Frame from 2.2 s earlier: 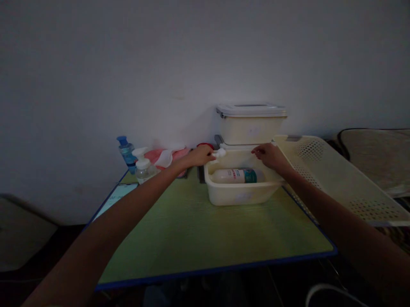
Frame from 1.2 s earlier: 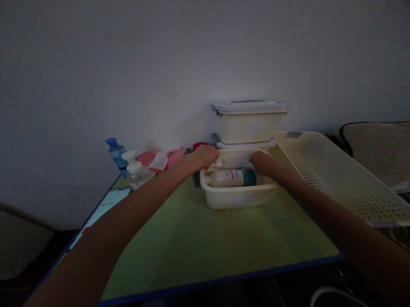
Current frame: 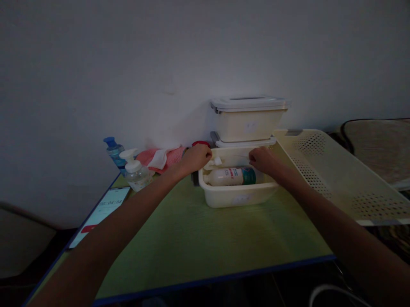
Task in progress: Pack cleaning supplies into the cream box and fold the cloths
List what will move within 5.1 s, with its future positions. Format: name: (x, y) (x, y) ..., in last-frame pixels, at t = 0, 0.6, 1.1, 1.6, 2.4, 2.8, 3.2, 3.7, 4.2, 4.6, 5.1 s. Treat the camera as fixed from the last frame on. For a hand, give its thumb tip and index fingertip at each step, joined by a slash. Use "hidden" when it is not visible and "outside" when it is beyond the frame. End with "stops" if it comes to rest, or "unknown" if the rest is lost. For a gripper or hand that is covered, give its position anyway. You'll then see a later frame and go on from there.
pink cloth: (160, 159) (160, 159) (160, 159) (160, 159) (160, 159) (161, 160) (163, 140) (164, 146) (160, 150) stops
short clear pump bottle with white label: (137, 176) (137, 176) (137, 176) (137, 176) (137, 176) (137, 176) (137, 176) (137, 176) (137, 175) (157, 178) (173, 184)
left hand: (208, 156)/(210, 159) (210, 151)/(211, 157) (206, 149)/(211, 152) (187, 176)/(191, 165) (180, 184)/(176, 171) (168, 181)/(172, 177) (159, 137)/(160, 138) (161, 148)/(156, 130) (147, 166)/(137, 164) (168, 180)/(155, 166) (178, 199)/(173, 172)
right hand: (253, 159)/(252, 161) (251, 161)/(251, 162) (246, 153)/(250, 157) (246, 155)/(250, 159) (175, 212)/(178, 215) (182, 213)/(183, 215) (182, 215)/(183, 218) (182, 214)/(183, 216) (182, 214)/(181, 216) (180, 212)/(180, 214) (186, 206)/(181, 199)

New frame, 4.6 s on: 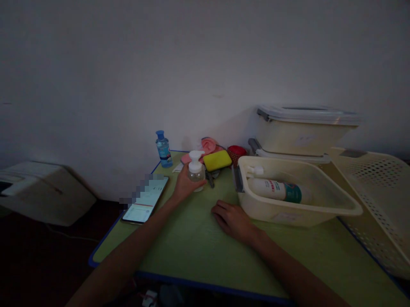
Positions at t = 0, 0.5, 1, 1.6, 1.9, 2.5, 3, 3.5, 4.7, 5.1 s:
short clear pump bottle with white label: (196, 176) (210, 185) (210, 187) (211, 186) (210, 187) (215, 192) (211, 202) (212, 205) (258, 181) (296, 184)
left hand: (205, 179)/(194, 163) (213, 201)/(210, 173) (199, 193)/(190, 171) (214, 203)/(210, 171) (217, 196)/(209, 178) (208, 178)/(218, 182) (201, 202)/(218, 185) (196, 207)/(213, 184) (202, 159)/(214, 151) (252, 174)/(251, 163)
right hand: (215, 213)/(214, 216) (221, 209)/(216, 202) (221, 209)/(216, 201) (222, 209)/(216, 199) (219, 209)/(219, 189) (213, 214)/(227, 182) (215, 222)/(221, 188) (212, 228)/(221, 195) (261, 206)/(278, 166) (306, 204)/(303, 170)

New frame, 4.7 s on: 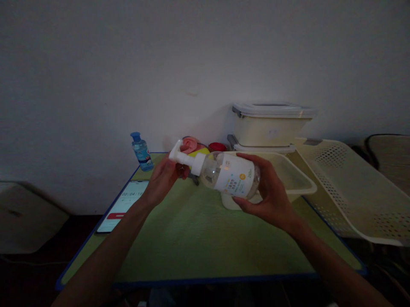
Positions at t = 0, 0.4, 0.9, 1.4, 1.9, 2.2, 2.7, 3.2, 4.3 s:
short clear pump bottle with white label: (229, 173) (264, 172) (266, 176) (263, 181) (261, 187) stops
left hand: (173, 157)/(189, 149) (226, 167)/(226, 158) (233, 171)/(230, 158) (231, 171)/(233, 172) (232, 170)/(232, 179) stops
right hand: (233, 196)/(244, 157) (273, 189)/(269, 159) (280, 187)/(266, 167) (273, 190)/(257, 174) (271, 189)/(258, 177) (270, 188)/(258, 178) (269, 189)/(263, 180) (270, 186)/(257, 179) (268, 183)/(257, 181)

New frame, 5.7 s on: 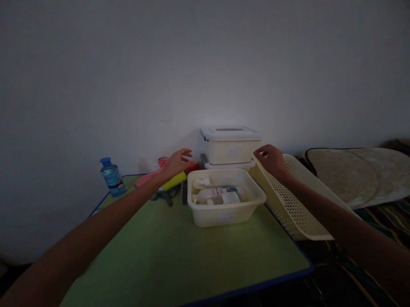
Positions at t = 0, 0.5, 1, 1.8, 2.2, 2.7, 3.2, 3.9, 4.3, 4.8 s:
white lid with grey handle: (230, 130) (233, 131) (232, 127) (229, 163) (225, 175) (225, 179) (225, 180) (224, 180) (224, 184) (223, 184)
left hand: (197, 162)/(193, 152) (218, 138)/(209, 127) (216, 137)/(209, 127) (203, 192)/(194, 170) (202, 201)/(195, 181) (201, 202)/(195, 184) (200, 202)/(195, 185) (204, 206)/(194, 186) (203, 209)/(194, 189) (194, 200)/(193, 188)
right hand: (255, 151)/(253, 153) (254, 134)/(259, 127) (255, 133)/(258, 126) (262, 181)/(269, 164) (257, 194)/(261, 180) (257, 196)/(260, 183) (257, 196)/(260, 185) (257, 198)/(260, 186) (259, 202)/(260, 189) (265, 188)/(259, 186)

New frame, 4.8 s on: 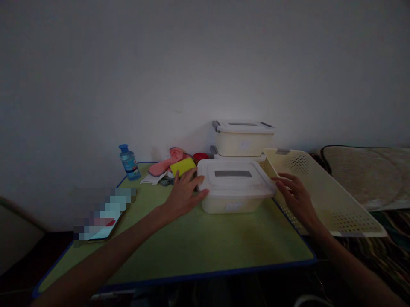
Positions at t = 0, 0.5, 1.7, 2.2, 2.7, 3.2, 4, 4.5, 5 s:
white lid with grey handle: (233, 175) (232, 174) (232, 184) (233, 184) (233, 184) (233, 184) (238, 183) (250, 178) (249, 183)
cream box with grey latches: (234, 201) (234, 201) (231, 214) (232, 214) (232, 214) (232, 214) (238, 211) (249, 206) (248, 204)
left hand: (205, 187)/(204, 177) (232, 171)/(225, 159) (229, 184)/(224, 170) (207, 182)/(198, 164) (204, 183)/(193, 165) (205, 184)/(189, 161) (206, 182)/(203, 156) (221, 175)/(219, 154) (226, 165)/(213, 149)
right hand: (276, 181)/(270, 179) (236, 169)/(236, 157) (236, 182)/(235, 171) (261, 187)/(262, 173) (263, 189)/(258, 177) (262, 188)/(257, 174) (266, 186)/(261, 173) (275, 175)/(271, 171) (258, 160)/(258, 153)

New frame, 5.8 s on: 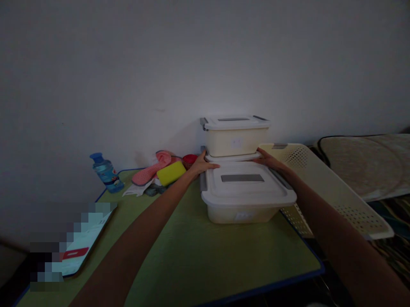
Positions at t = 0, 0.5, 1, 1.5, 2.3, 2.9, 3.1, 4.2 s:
cream box with grey latches: (244, 211) (244, 211) (244, 211) (244, 211) (244, 211) (244, 211) (244, 211) (239, 187)
lidded cream box with raised latch: (233, 159) (235, 158) (236, 148) (249, 149) (265, 191) (263, 191) (263, 190) (247, 160)
lidded cream box with square label: (236, 139) (238, 134) (242, 113) (262, 87) (288, 104) (283, 110) (282, 109) (258, 104)
left hand: (220, 165)/(209, 148) (221, 166)/(209, 144) (217, 141)/(213, 129) (221, 132)/(218, 122) (226, 161)/(223, 147) (225, 161)/(217, 146) (228, 159)/(213, 140) (224, 155)/(214, 130)
right hand: (252, 158)/(250, 148) (254, 158)/(254, 146) (260, 138)/(261, 129) (285, 127)/(285, 119) (315, 158)/(312, 149) (311, 157)/(307, 146) (310, 153)/(308, 147) (280, 139)/(285, 133)

